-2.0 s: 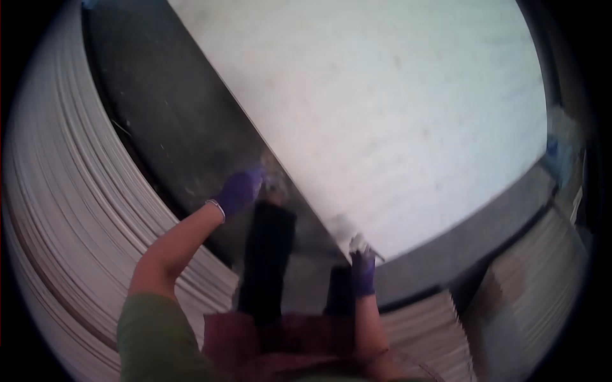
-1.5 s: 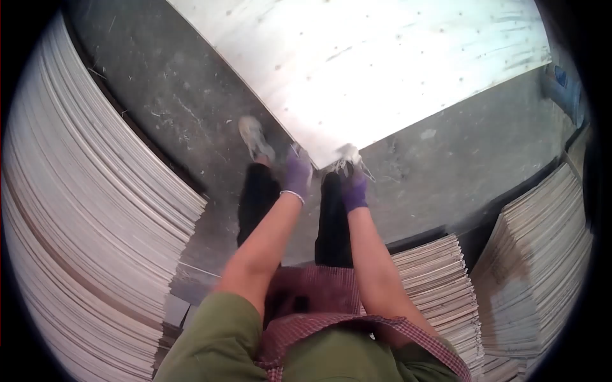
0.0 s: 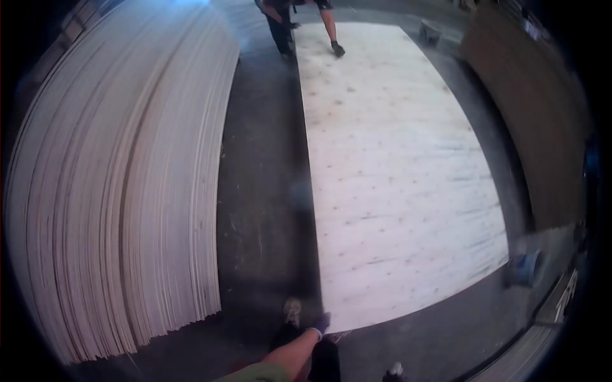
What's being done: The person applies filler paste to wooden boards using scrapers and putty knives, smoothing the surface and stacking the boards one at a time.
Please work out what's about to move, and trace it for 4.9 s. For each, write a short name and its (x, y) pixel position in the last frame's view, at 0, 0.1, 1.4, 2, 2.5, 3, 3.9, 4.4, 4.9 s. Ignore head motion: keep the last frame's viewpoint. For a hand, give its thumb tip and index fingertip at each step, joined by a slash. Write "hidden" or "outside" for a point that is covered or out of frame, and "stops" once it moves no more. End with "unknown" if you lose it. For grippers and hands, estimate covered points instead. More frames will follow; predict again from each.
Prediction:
pale plywood sheet: (392, 153) (388, 149) (380, 170) (346, 160) (331, 137) (381, 121) (64, 69) hidden hidden
putty knife with lump of filler: (396, 370) (400, 377) (425, 378) (433, 317) (446, 310) (512, 361) hidden hidden hidden
left hand: (330, 312)/(329, 315) (321, 310)/(321, 313) (279, 316)/(274, 320) (206, 380)/(205, 378) outside/(186, 381) (235, 338)/(232, 339) outside unknown
right hand: (389, 373)/(391, 363) (384, 377)/(389, 367) outside/(419, 376) (438, 317)/(430, 311) (429, 322)/(440, 300) (500, 367)/(496, 361) unknown

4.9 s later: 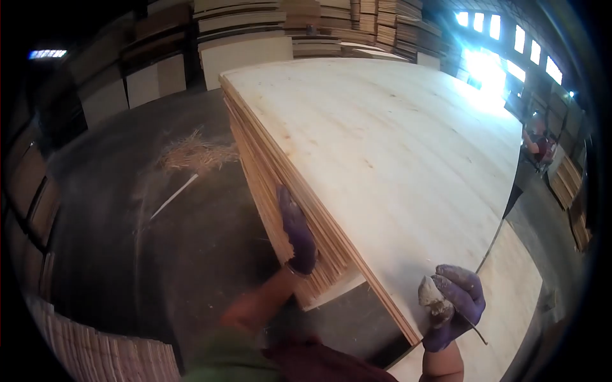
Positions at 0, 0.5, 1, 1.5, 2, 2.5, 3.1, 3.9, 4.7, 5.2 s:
pale plywood sheet: (387, 134) (400, 135) (301, 91) (353, 117) stops
putty knife with lump of filler: (440, 301) (370, 211) (332, 162) (284, 82) (269, 59) (281, 62) (275, 64) (276, 58) (278, 57) (273, 62)
narrow metal scraper: hidden hidden hidden (212, 92) (226, 61) (249, 61) (249, 63) (231, 71) (282, 56) (330, 52)
left hand: (301, 208)/(294, 191) (319, 221)/(320, 206) (270, 200)/(265, 175) (209, 110)/(208, 92) (230, 60)/(230, 62) (244, 64)/(245, 64) (243, 66)/(245, 65) (230, 73)/(232, 71) (279, 58)/(281, 59) (328, 53)/(331, 54)
right hand: (438, 307)/(433, 281) (365, 207)/(364, 188) (328, 147)/(324, 164) (222, 100)/(220, 105) (268, 64)/(268, 60) (281, 61)/(281, 62) (274, 61)/(278, 66) (275, 56)/(278, 59) (275, 55)/(281, 58) (273, 64)/(275, 64)

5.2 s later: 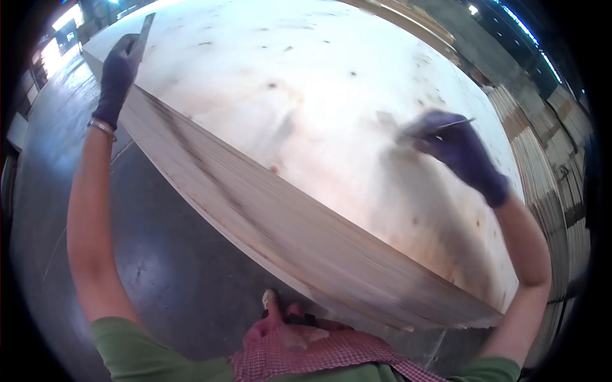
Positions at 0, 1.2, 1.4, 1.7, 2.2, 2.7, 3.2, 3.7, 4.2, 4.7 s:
putty knife with lump of filler: (421, 134) (486, 169) (516, 288) outside (486, 378) (509, 293) (509, 240) (493, 172) (471, 129) (441, 126)
narrow metal scraper: (142, 36) (171, 42) (272, 50) (461, 215) (496, 368) (499, 289) hidden hidden hidden hidden
left hand: (140, 41)/(140, 42) (164, 41)/(164, 43) (265, 49)/(260, 50) (457, 212)/(454, 209) (492, 368)/(497, 363) (496, 293)/(501, 282) (504, 236)/(505, 228) (498, 173)/(495, 165) (476, 122)/(475, 119) (423, 117)/(425, 119)
right hand: (415, 144)/(408, 139) (492, 162)/(473, 164) (529, 286)/(515, 279) outside (488, 378)/(487, 371) (488, 306)/(489, 302) (511, 241)/(508, 237) (494, 174)/(490, 171) (469, 131)/(467, 129) (442, 125)/(441, 127)

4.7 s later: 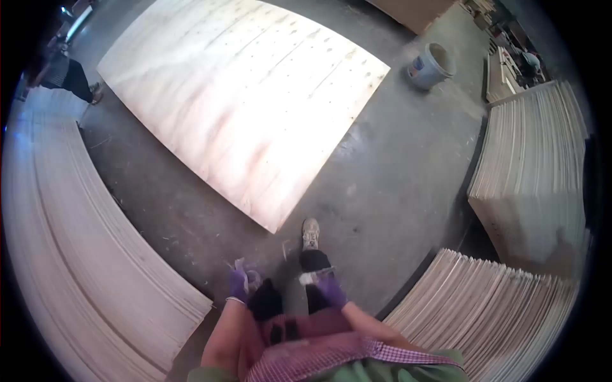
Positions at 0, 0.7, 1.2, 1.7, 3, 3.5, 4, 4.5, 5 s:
pale plywood sheet: (244, 86) (259, 135) (210, 110) (156, 95) (60, 166) hidden hidden hidden hidden
putty knife with lump of filler: (314, 277) (305, 263) (318, 255) (280, 258) (252, 164) hidden hidden hidden hidden
left hand: (240, 259)/(250, 260) (262, 220)/(261, 225) (250, 233)/(252, 234) (212, 262)/(216, 265) (148, 318)/(155, 319) (157, 309)/(163, 304) (118, 323)/(114, 327) unknown
right hand: (313, 280)/(313, 279) (305, 262)/(305, 263) (318, 253)/(317, 254) (278, 253)/(278, 259) (274, 189)/(244, 178) unknown

